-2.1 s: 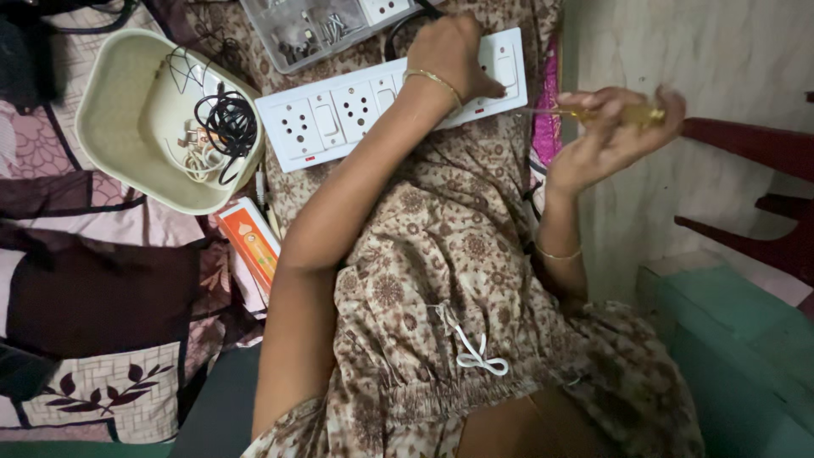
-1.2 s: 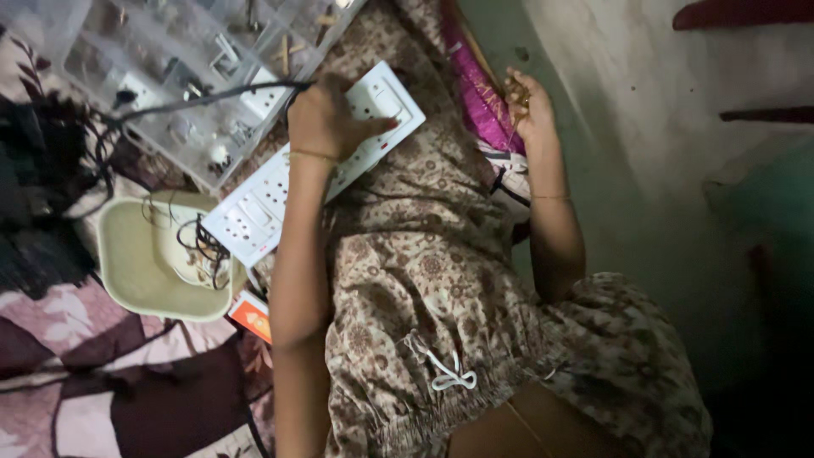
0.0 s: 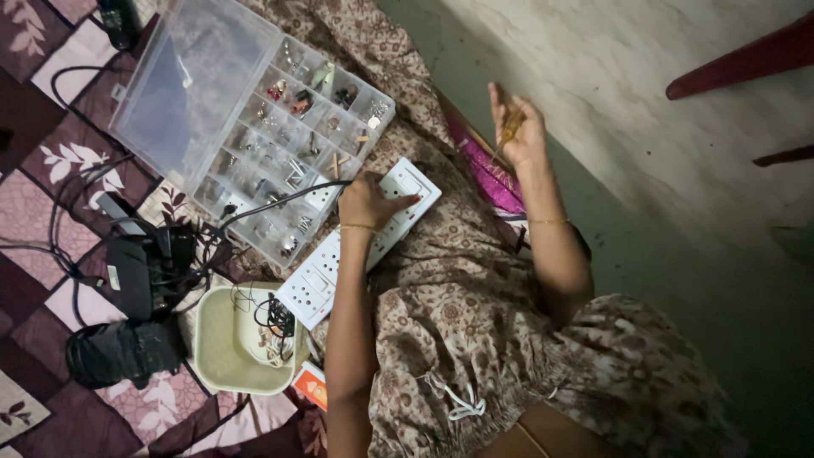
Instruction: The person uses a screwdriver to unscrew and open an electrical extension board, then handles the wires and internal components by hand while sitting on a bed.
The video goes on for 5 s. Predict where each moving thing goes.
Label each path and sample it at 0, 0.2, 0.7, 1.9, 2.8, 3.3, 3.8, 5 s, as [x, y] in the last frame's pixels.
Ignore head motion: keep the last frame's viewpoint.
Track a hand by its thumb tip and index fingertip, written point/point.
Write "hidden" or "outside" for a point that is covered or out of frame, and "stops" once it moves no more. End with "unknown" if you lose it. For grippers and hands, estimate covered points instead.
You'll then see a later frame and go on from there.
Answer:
white extension board: [359, 242] [357, 244] [359, 243] [347, 253] [349, 253] [352, 253] [350, 257] [345, 254]
yellow-handled screwdriver: [509, 130] [530, 110] [473, 146] hidden [516, 110] [574, 45] hidden [388, 281]
left hand: [417, 199]/[379, 192] [415, 200]/[379, 196] [416, 200]/[378, 196] [403, 207]/[367, 192] [404, 206]/[367, 195] [404, 205]/[369, 195] [405, 210]/[369, 196] [314, 245]/[322, 245]
right hand: [518, 96]/[501, 86] [546, 68]/[525, 50] [456, 145]/[444, 144] [408, 196]/[410, 179] [495, 99]/[522, 46] [553, 40]/outside unknown

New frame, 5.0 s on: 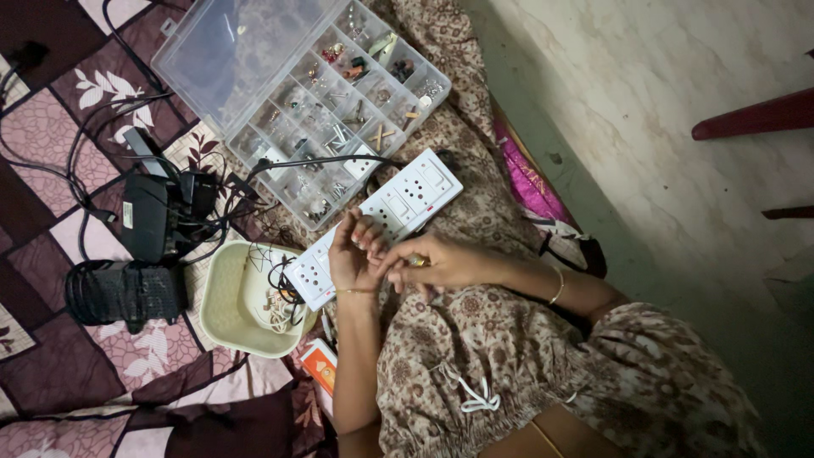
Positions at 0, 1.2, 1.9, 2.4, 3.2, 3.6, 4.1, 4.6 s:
yellow-handled screwdriver: [417, 261] [419, 255] [444, 204] hidden hidden hidden hidden [576, 109]
bunch of small screws: [362, 247] [356, 250] [387, 245] [387, 249] [384, 260] stops
left hand: [345, 215]/[353, 215] [328, 237]/[338, 237] [369, 230]/[382, 217] [368, 234]/[382, 209] [361, 246]/[377, 230] [362, 243]/[381, 220] [365, 244]/[386, 219] [366, 248]/[383, 229]
right hand: [395, 279]/[379, 275] [397, 257]/[387, 257] [420, 210]/[406, 210] [393, 250]/[390, 236] [398, 255]/[391, 242] [389, 260]/[388, 251] [390, 268]/[391, 256] [546, 94]/[553, 83]

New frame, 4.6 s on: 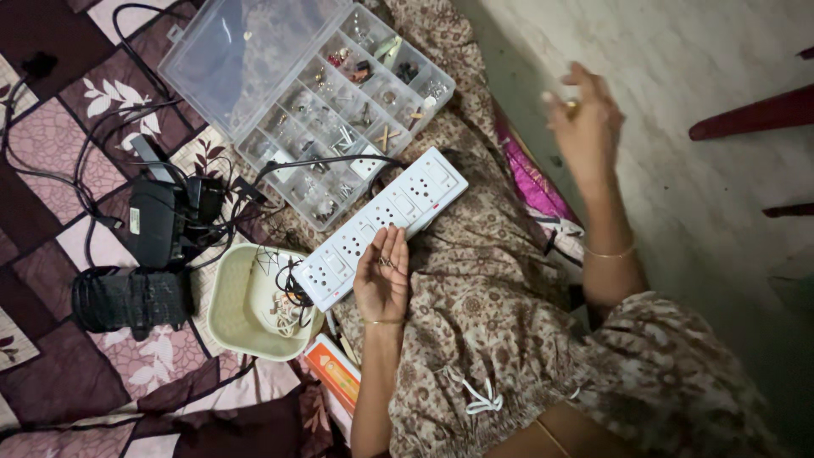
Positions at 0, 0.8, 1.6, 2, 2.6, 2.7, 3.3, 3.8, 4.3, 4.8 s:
yellow-handled screwdriver: [571, 108] hidden hidden hidden [577, 138] [581, 142] [462, 197] [463, 187] [443, 200] [424, 234]
bunch of small screws: [387, 262] [364, 252] hidden hidden [363, 260] [361, 262] [367, 265] [368, 266] [363, 268] [356, 270]
left hand: [367, 249]/[384, 231] [339, 241]/[373, 215] [354, 244]/[375, 218] [359, 246]/[377, 225] [347, 252]/[360, 230] [343, 254]/[358, 233] [351, 254]/[362, 239] [352, 255]/[362, 241] [344, 258]/[352, 245] [335, 263]/[347, 250]
right hand: [542, 94]/[548, 83] [391, 266]/[377, 258] [384, 262]/[377, 251] [382, 264]/[372, 260] [597, 87]/[586, 78] [599, 100]/[591, 92] [447, 154]/[425, 150] [437, 167]/[421, 154] [415, 193]/[405, 182] [395, 236]/[387, 223]

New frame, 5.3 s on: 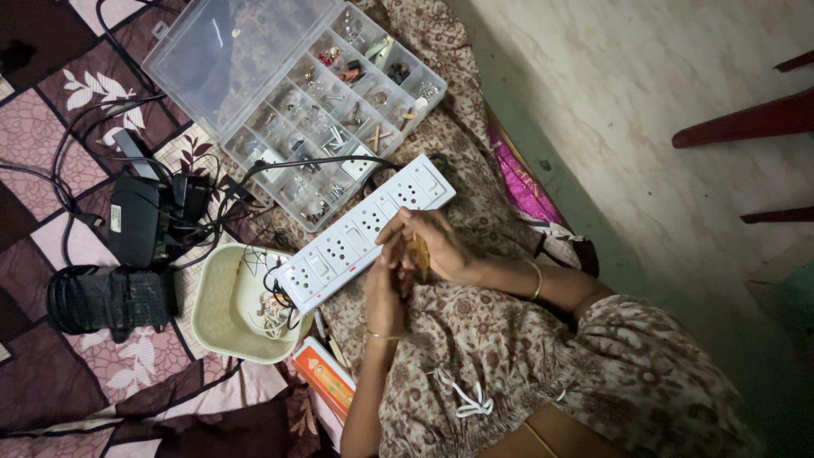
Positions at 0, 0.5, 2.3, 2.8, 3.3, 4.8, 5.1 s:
yellow-handled screwdriver: [421, 254] [420, 250] [342, 272] [329, 274] [335, 265] hidden hidden
left hand: [383, 254]/[402, 267] [426, 258]/[417, 254] [320, 260]/[343, 267] [307, 266]/[331, 269] [312, 256]/[336, 260] [392, 273]/[384, 266] [383, 261]/[385, 253]
right hand: [409, 214]/[383, 242] [404, 209]/[377, 229] [512, 163]/[502, 164] [585, 102]/[575, 92] [450, 174]/[446, 166] [426, 203]/[419, 197] [427, 212]/[419, 206]

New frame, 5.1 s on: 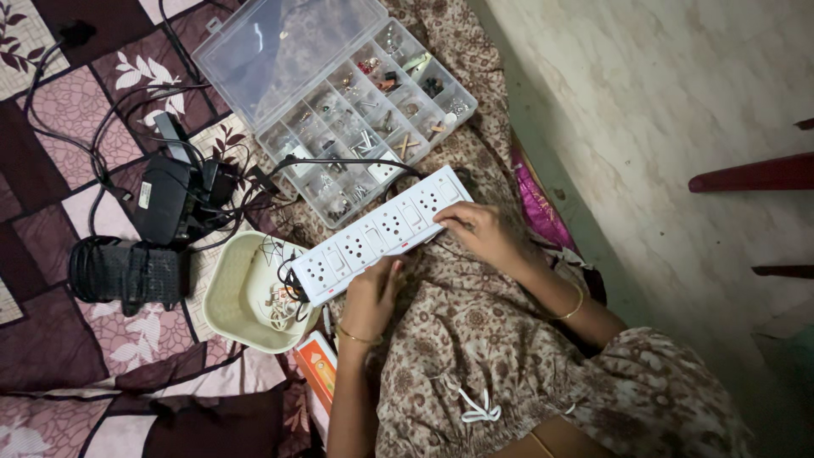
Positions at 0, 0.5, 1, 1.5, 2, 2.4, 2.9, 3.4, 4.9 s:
left hand: [398, 267]/[400, 260] [410, 244]/[423, 239] [410, 244]/[415, 240] [414, 243]/[418, 239] [418, 245]/[424, 239] [405, 242]/[415, 238] [404, 239]/[415, 235] [422, 233]/[418, 221] [449, 219]/[419, 202]
right hand: [446, 224]/[439, 217] [433, 230]/[422, 213] [427, 241]/[414, 210] [427, 240]/[424, 232] [432, 238]/[429, 222] [455, 210]/[455, 198] [454, 216]/[452, 207] [463, 218]/[463, 207] [469, 220]/[467, 201]

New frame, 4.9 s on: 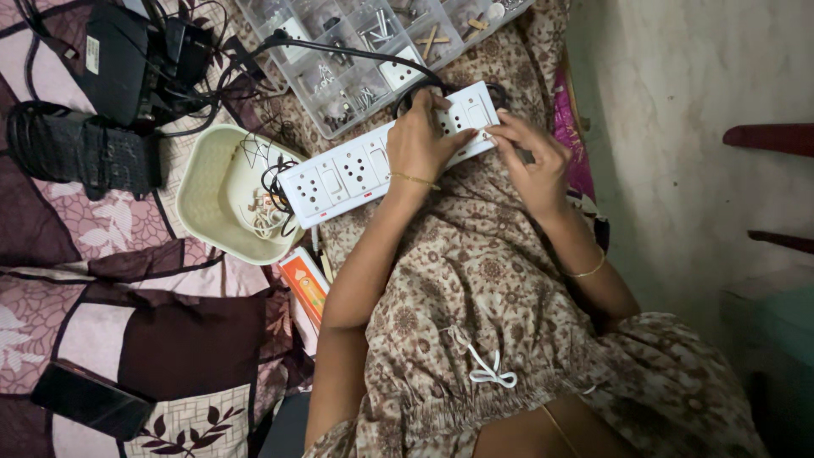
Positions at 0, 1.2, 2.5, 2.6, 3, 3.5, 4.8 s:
yellow-handled screwdriver: hidden hidden hidden hidden hidden [600, 113] [509, 152]
left hand: [472, 134]/[439, 106] [472, 134]/[476, 123] [482, 144]/[482, 129] stops
right hand: [497, 138]/[501, 114] [485, 131]/[485, 123] [427, 222]/[414, 213] [432, 221]/[417, 213] [443, 212]/[426, 205] [614, 123]/[629, 102] [518, 150]/[516, 134]

